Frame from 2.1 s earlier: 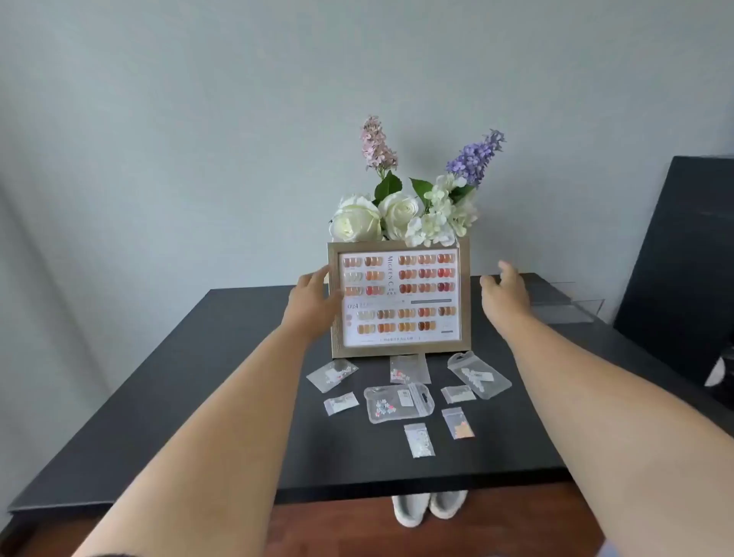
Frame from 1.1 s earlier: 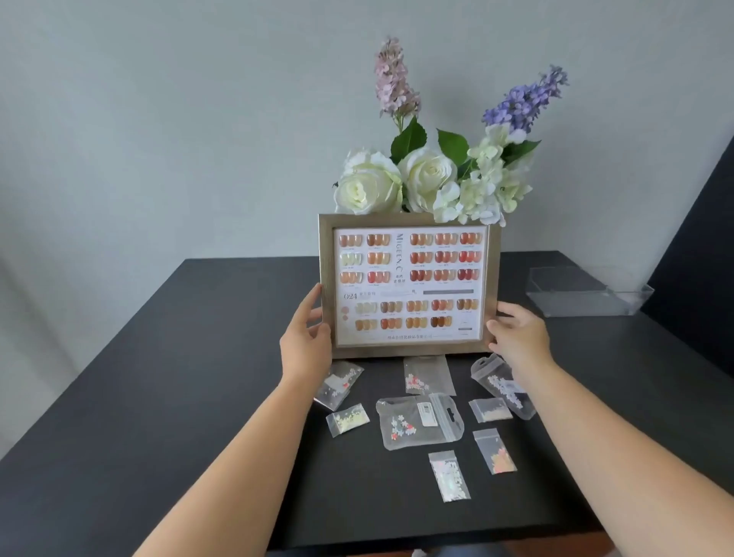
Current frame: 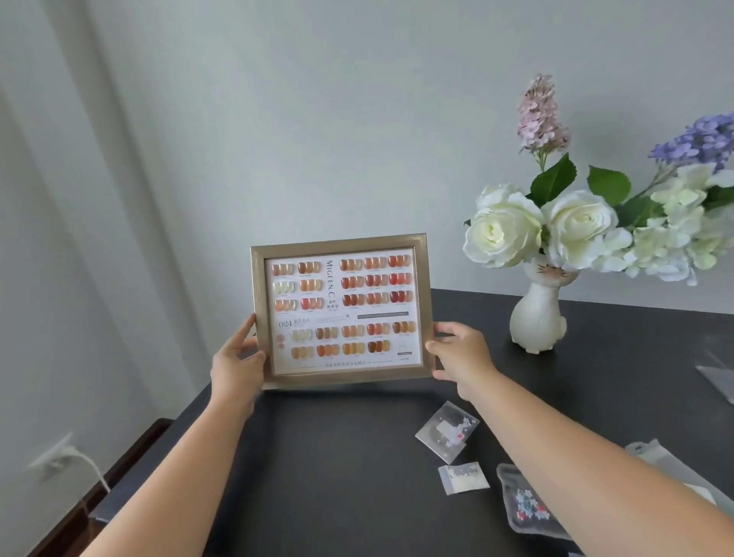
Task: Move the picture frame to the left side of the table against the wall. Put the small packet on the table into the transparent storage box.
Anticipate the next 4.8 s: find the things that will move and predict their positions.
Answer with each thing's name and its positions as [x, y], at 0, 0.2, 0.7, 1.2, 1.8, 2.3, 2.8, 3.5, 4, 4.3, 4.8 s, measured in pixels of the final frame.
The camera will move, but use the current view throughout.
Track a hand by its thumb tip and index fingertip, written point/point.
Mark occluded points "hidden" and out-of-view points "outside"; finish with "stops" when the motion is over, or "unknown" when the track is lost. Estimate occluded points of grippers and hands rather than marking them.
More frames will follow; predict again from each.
gold picture frame with nail color chart: [343, 311] [343, 278] [353, 247] [352, 245] [372, 256] stops
square clear packet of white beads with label: [447, 431] [447, 431] [447, 431] [447, 431] [447, 431] [447, 431] [447, 431] [447, 431] [466, 431] [461, 417] [472, 408]
clear zip pouch of colorful flower charms: [532, 503] [532, 503] [532, 503] [532, 503] [532, 503] [532, 503] [532, 503] [532, 503] [532, 503] [548, 499] [640, 443]
left hand: [261, 349]/[249, 316] [267, 308]/[258, 279] [298, 276]/[287, 245] [296, 272]/[289, 250] [314, 282]/[309, 260] [317, 289]/[308, 267] [327, 320]/[315, 302] [473, 419]/[435, 402] [475, 457]/[455, 417] [463, 437]/[452, 407] [459, 411]/[466, 403]
right hand: [424, 343]/[430, 325] [415, 311]/[420, 297] [412, 279]/[416, 266] [408, 278]/[413, 266] [426, 290]/[428, 278] [425, 295]/[425, 288] [430, 313]/[441, 303] [512, 400]/[504, 377] [554, 540]/[530, 479] [543, 513]/[541, 479] [635, 419]/[630, 411]

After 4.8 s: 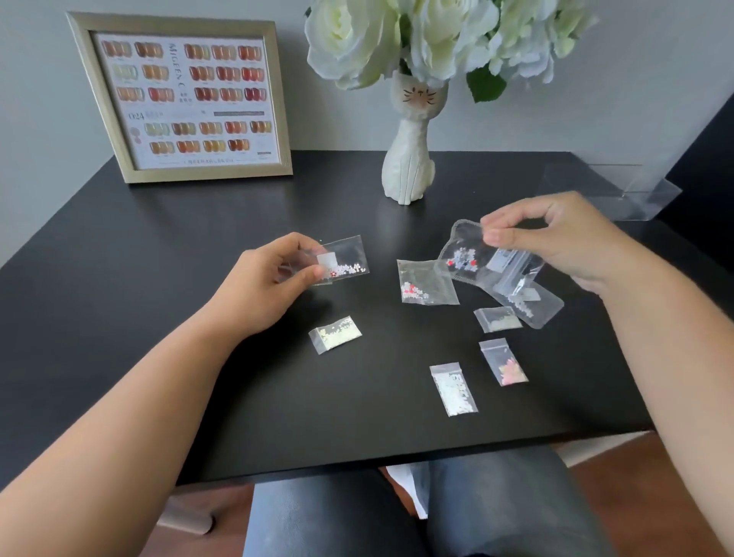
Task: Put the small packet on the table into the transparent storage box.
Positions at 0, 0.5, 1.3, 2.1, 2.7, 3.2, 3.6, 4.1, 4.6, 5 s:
square clear packet of white beads with label: [335, 261] [432, 242] [627, 163] [578, 199] [573, 206] stops
clear zip pouch of colorful flower charms: [489, 260] [593, 221] [658, 164] [608, 199] [632, 201] stops
square clear packet of red and white beads: [427, 283] [427, 283] [427, 283] [427, 283] [427, 283] [424, 283] [431, 278] [446, 285] [483, 251] [563, 185]
clear zip pouch of white flower charms: [530, 301] [530, 301] [530, 301] [530, 301] [530, 301] [520, 293] [530, 293] [565, 285] [649, 243] [683, 143]
left hand: [323, 267]/[328, 256] [413, 242]/[426, 233] [596, 155]/[611, 148] [567, 173]/[575, 168] [560, 219]/[559, 208] [459, 295]/[433, 250] [447, 301]/[427, 235] [462, 300]/[433, 238] [496, 260]/[490, 245] [570, 165]/[575, 180]
right hand: [486, 234]/[482, 230] [605, 196]/[606, 192] [670, 152]/[659, 148] [649, 177]/[626, 175] [652, 178]/[637, 166] [532, 299]/[523, 252] [538, 315]/[535, 253] [592, 277]/[578, 257] [664, 227]/[660, 218] [716, 139]/[708, 131]

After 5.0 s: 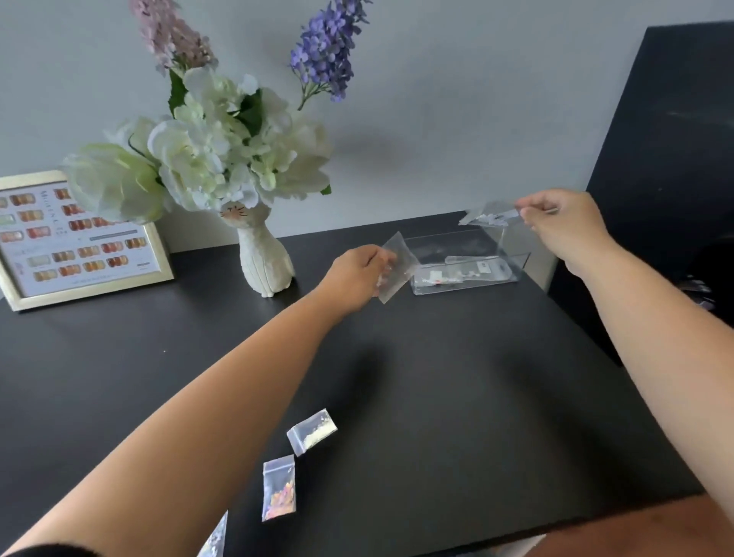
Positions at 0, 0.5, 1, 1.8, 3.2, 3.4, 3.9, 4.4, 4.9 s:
square clear packet of red and white beads: [395, 266] [443, 251] [440, 248] hidden hidden hidden hidden hidden hidden
clear zip pouch of white flower charms: [493, 215] [487, 254] [484, 269] hidden hidden hidden hidden hidden hidden
small zip bag of pale gold sequins: hidden hidden hidden hidden [150, 451] [173, 450] [295, 369] [404, 277] [441, 250]
small zip bag of pale yellow pieces: [312, 431] [312, 431] [312, 431] [312, 431] [313, 426] [312, 417] [375, 392] [481, 277] [491, 250]
left hand: [380, 253]/[396, 263] [436, 239]/[432, 233] [430, 232]/[431, 229] [333, 319]/[341, 306] [143, 473]/[126, 464] [165, 477]/[151, 447] [291, 382]/[283, 386] [417, 282]/[404, 287] [449, 246]/[446, 237]
right hand: [522, 208]/[511, 202] [510, 232]/[487, 239] [508, 236]/[485, 227] [435, 281]/[415, 278] [315, 440]/[317, 434] [318, 434]/[321, 427] [376, 399]/[377, 397] [481, 283]/[490, 281] [492, 242]/[484, 242]

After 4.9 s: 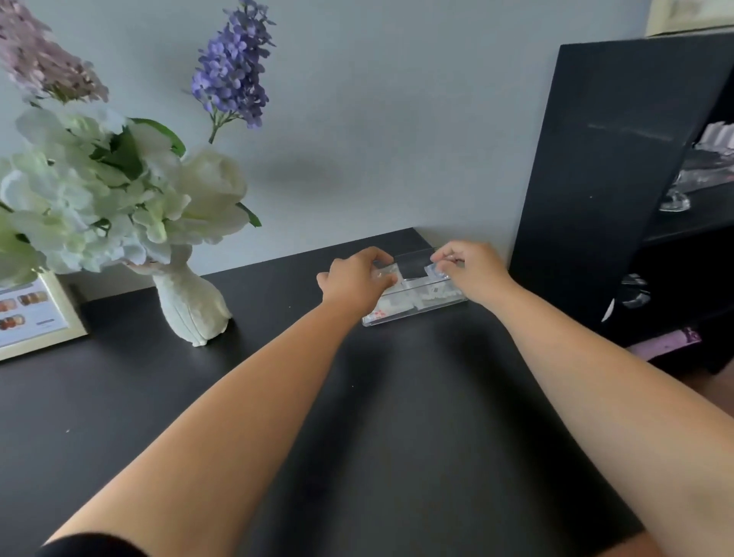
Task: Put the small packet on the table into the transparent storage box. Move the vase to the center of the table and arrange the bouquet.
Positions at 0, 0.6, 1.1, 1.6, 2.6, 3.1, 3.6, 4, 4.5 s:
small zip bag of silver glitter: outside outside outside outside [210, 487] [340, 308] [382, 274] hidden hidden
small zip bag of orange sequins: outside outside outside outside [284, 511] [429, 277] [435, 267] hidden hidden
left hand: [394, 271]/[391, 262] [317, 322]/[323, 308] outside/[170, 546] outside [215, 495]/[214, 493] [339, 315]/[335, 313] [374, 271]/[385, 263] [363, 277]/[372, 269] [246, 355]/[254, 346]
right hand: [438, 263]/[429, 263] [438, 260]/[422, 261] [306, 430]/[284, 441] outside/[211, 530] [276, 526]/[280, 534] [427, 285]/[429, 290] [446, 253]/[434, 262] [447, 253]/[430, 257] [366, 279]/[350, 286]

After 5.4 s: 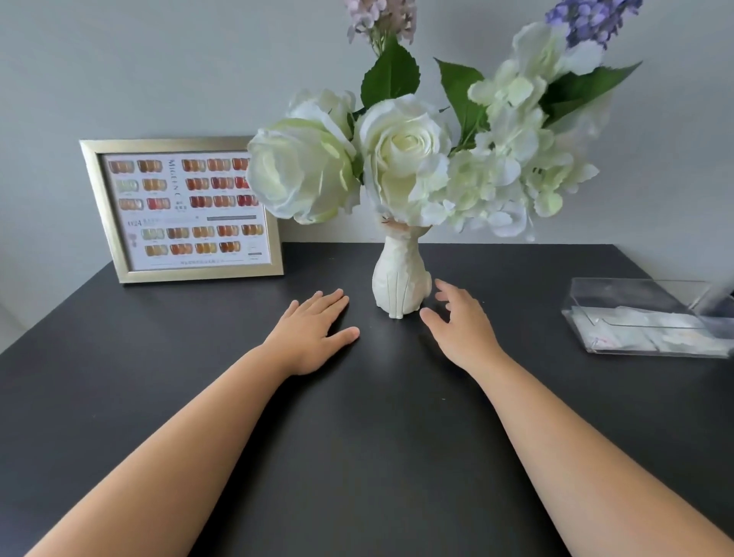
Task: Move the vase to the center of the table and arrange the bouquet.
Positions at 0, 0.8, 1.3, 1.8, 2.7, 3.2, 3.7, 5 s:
white cat-shaped vase: [400, 270] [397, 270] [387, 258] [385, 242] [371, 219] stops
bouquet of white roses, hydrangea and lilacs: [424, 144] [425, 148] [413, 134] [409, 127] [387, 85] [394, 68] [411, 64] [409, 95]
left hand: [353, 328]/[345, 294] [379, 302]/[374, 267] [367, 290]/[369, 255] [367, 274]/[366, 240] [323, 134]/[267, 90] [339, 55]/[319, 20] [310, 26]/[305, 23] [364, 108]/[357, 78]
right hand: [424, 308]/[436, 280] [410, 311]/[423, 267] [396, 300]/[413, 254] [393, 277]/[407, 237] [421, 140]/[507, 82] [432, 97]/[461, 2] outside [414, 112]/[423, 70]

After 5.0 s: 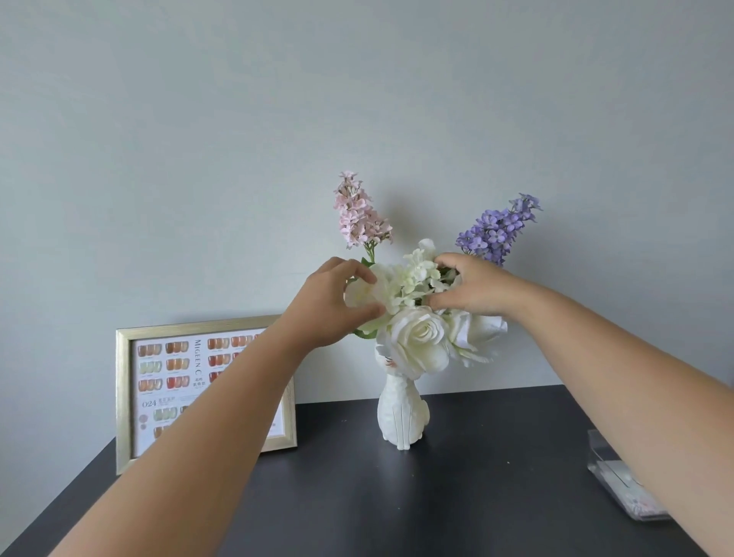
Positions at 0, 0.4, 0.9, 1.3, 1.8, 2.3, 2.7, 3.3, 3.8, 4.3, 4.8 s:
left hand: [383, 305]/[375, 283] [376, 302]/[390, 275] [317, 281]/[320, 261] [336, 322]/[336, 281] [339, 282]/[331, 280] [357, 250]/[342, 252] [372, 279]/[355, 280] [339, 288]/[346, 269] [348, 295]/[351, 290] [345, 259]/[349, 257] [380, 262]/[380, 262]
right hand: [422, 303]/[422, 269] [425, 291]/[418, 274] [454, 249]/[450, 244] [479, 264]/[472, 259] [462, 353]/[455, 287] [459, 282]/[469, 266] [441, 279]/[460, 276] [451, 298]/[451, 276] [452, 302]/[457, 289] [481, 259]/[479, 266] [438, 268]/[442, 275]

